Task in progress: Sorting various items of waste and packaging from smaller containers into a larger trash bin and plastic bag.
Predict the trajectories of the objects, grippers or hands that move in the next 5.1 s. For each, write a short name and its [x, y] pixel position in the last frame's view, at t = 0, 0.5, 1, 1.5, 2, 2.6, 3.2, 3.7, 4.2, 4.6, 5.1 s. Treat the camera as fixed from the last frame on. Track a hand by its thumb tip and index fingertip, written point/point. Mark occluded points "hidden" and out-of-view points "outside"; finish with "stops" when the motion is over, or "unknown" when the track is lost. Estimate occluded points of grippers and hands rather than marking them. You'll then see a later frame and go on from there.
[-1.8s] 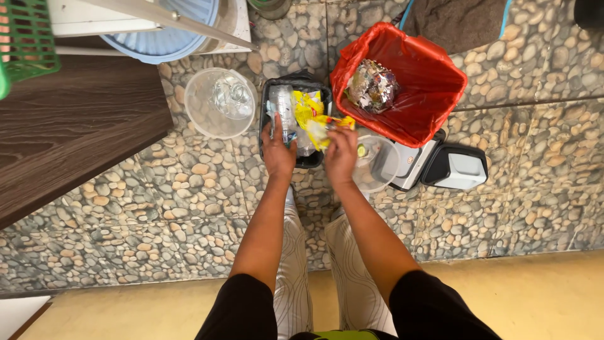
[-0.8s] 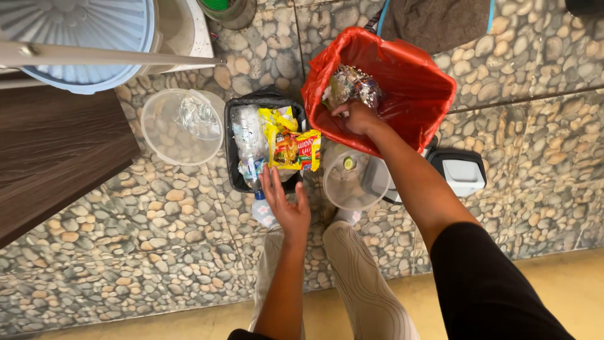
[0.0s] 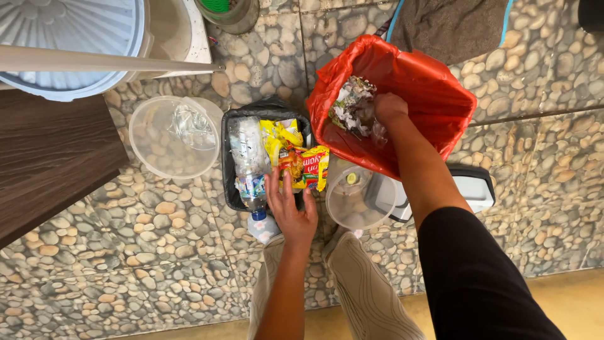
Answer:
yellow and red noodle packet: [304, 167] [301, 167] [271, 181] [283, 164] [280, 164] [275, 162] [272, 171] [276, 175] stops
clear water bottle with blue cap: [249, 164] [249, 164] [249, 164] [249, 164] [249, 164] [239, 161] [197, 166] [190, 155] [176, 154] [202, 148] [169, 187]
stained clear plastic wrapper: [379, 130] [383, 129] [271, 165] [272, 133] stops
left hand: [305, 189]/[286, 172] [315, 195]/[306, 176] [282, 197]/[255, 182] [280, 193]/[282, 165] [270, 190]/[273, 190] [247, 193]/[219, 179] [212, 200]/[190, 196] [204, 193]/[191, 190] [201, 197]/[186, 194] [208, 206]/[190, 192] [191, 221]/[183, 218]
right hand: [380, 105]/[380, 104] [398, 113]/[405, 113] [283, 174]/[281, 169] [302, 172]/[292, 150] [388, 109]/[383, 105] [279, 199]/[266, 171] [273, 186]/[274, 175] [371, 133]/[369, 128] [359, 104]/[350, 88] [361, 108]/[365, 99] [308, 149]/[316, 147]

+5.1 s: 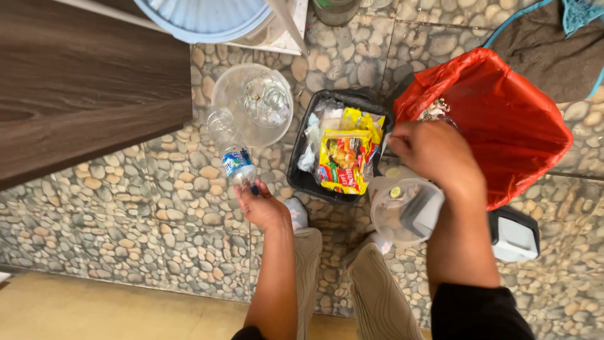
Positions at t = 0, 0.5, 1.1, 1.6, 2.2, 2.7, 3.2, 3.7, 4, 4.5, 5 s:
yellow and red noodle packet: [344, 161] [344, 161] [344, 161] [344, 161] [345, 165] [368, 168] [368, 168] [368, 168] [368, 168] [366, 185] [368, 174]
clear water bottle with blue cap: [232, 149] [230, 151] [221, 156] [239, 149] [326, 144] stops
crumpled shiny plastic wrapper: hidden hidden hidden hidden hidden hidden hidden [448, 118] [484, 131] [350, 140] [367, 130]
left hand: [244, 186]/[235, 183] [238, 196]/[228, 190] [226, 196]/[217, 189] [235, 198]/[222, 187] [317, 185]/[309, 162] [325, 171]/[297, 155] [325, 166]/[293, 151] [326, 172]/[298, 156] [332, 176]/[314, 156] [363, 178]/[363, 156] [371, 167]/[363, 146]
right hand: [392, 143]/[398, 143] [268, 122]/[269, 117] [274, 109]/[277, 105] [261, 131]/[260, 108] [357, 170]/[354, 154] [439, 121]/[432, 111] [430, 118]/[424, 108] [460, 128]/[462, 122] [493, 144]/[495, 147] [360, 163]/[365, 154] [428, 147]/[419, 140]

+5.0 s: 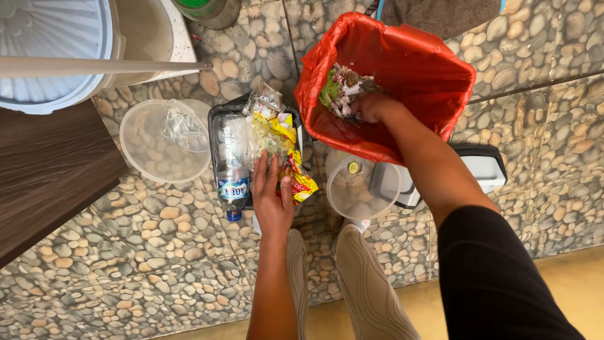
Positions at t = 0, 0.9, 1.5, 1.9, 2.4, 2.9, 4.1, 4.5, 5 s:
yellow and red noodle packet: [296, 178] [285, 183] stops
clear water bottle with blue cap: [232, 165] [232, 165] [232, 165] [232, 165] [232, 165] [213, 173] [232, 193] [241, 184] [242, 189]
clear plastic tub with sticker: [362, 185] [362, 185] [362, 185] [362, 185] [362, 185] [362, 185] [366, 260] [451, 118] [453, 134]
crumpled shiny plastic wrapper: [271, 140] [267, 137] [267, 139] [268, 139] [260, 146] hidden hidden hidden hidden
white paper scrap: hidden hidden hidden hidden [314, 134] [247, 147] [252, 140] hidden hidden
left hand: [287, 176]/[274, 156] [286, 172]/[277, 155] [286, 173]/[277, 155] [288, 173]/[277, 156] [278, 187]/[266, 165] [267, 189]/[260, 171] [250, 250]/[250, 245] [265, 231]/[261, 229] [267, 240]/[234, 233]
right hand: [364, 119]/[354, 115] [347, 120]/[342, 108] [364, 95]/[355, 88] [376, 110]/[372, 102] [324, 149]/[325, 135] [279, 174]/[270, 160] [438, 269]/[435, 255] [490, 120]/[471, 127] [467, 154]/[454, 160]

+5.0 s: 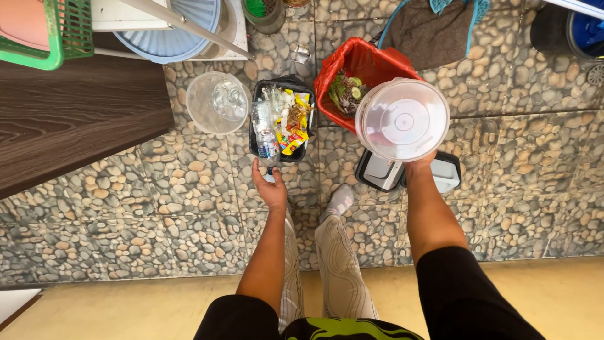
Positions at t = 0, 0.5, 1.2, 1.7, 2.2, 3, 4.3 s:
small bottle with red label: hidden hidden hidden hidden outside outside [59, 129]
clear plastic tub with sticker: [402, 119] [342, 180] [343, 181] [324, 186] [342, 171] stops
left hand: [276, 168]/[256, 158] [280, 174]/[271, 164] [268, 184]/[257, 172] [265, 191]/[259, 180] [197, 231]/[193, 228] outside [59, 186]/outside
right hand: [408, 132]/[401, 136] [349, 182]/[351, 180] [343, 190]/[341, 177] [345, 196]/[348, 187] [400, 220]/[393, 205] [333, 262]/[326, 228] [334, 268]/[332, 245]

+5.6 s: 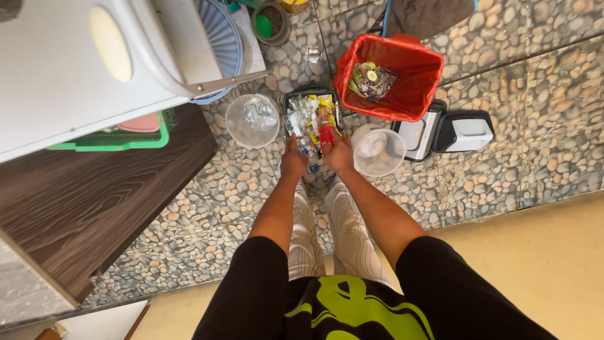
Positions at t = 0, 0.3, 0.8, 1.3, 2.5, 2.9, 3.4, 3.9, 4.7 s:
clear water bottle with blue cap: [303, 140] [303, 134] [305, 133] [302, 133] [317, 143] [317, 143] [317, 143] [317, 143] [308, 138]
small bottle with red label: [327, 131] [324, 124] [318, 120] [320, 125] [325, 130] [325, 130] [325, 130] [325, 130] [332, 134]
left hand: [308, 154]/[291, 132] [308, 148]/[296, 120] [306, 143]/[297, 116] [298, 130]/[297, 113] [283, 130]/[285, 110] [289, 118]/[283, 98] [283, 120]/[280, 120] [285, 121]/[279, 115] [323, 157]/[328, 147]
right hand: [326, 143]/[334, 127] [320, 138]/[328, 122] [316, 137]/[324, 117] [321, 142]/[322, 128] [348, 142]/[350, 147] [347, 154]/[350, 153] [356, 151]/[353, 156] [360, 138]/[358, 140] [338, 144]/[350, 128]

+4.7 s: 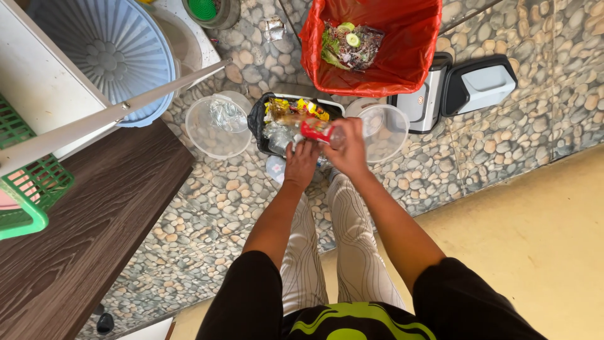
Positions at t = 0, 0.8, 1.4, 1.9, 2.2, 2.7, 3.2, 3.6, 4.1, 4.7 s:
yellow and red noodle packet: [315, 110] [315, 110] [315, 110] [295, 116] [299, 118] [312, 120] hidden hidden hidden hidden
clear water bottle with blue cap: [288, 141] [353, 89] [351, 99] [382, 99] [378, 95] [331, 67] [358, 26] [376, 17] [371, 19] [395, 23]
small bottle with red label: [316, 131] [376, 79] [371, 79] [393, 84] [395, 83] [354, 67] [345, 51] [357, 46] [353, 49] [359, 46]
left hand: [312, 158]/[316, 145] [354, 123]/[363, 88] [342, 141]/[352, 108] [311, 144]/[312, 124] [309, 143]/[307, 130] [309, 116]/[300, 105] [322, 94]/[316, 81] [345, 56]/[351, 39] [338, 44]/[334, 40] [354, 64]/[349, 39]
right hand: [324, 144]/[335, 123] [385, 100]/[388, 95] [372, 109]/[387, 92] [411, 115]/[407, 96] [404, 108]/[409, 89] [352, 95]/[366, 79] [355, 111]/[352, 107] [393, 47]/[402, 17] [390, 27]/[393, 28] [399, 54]/[405, 36]

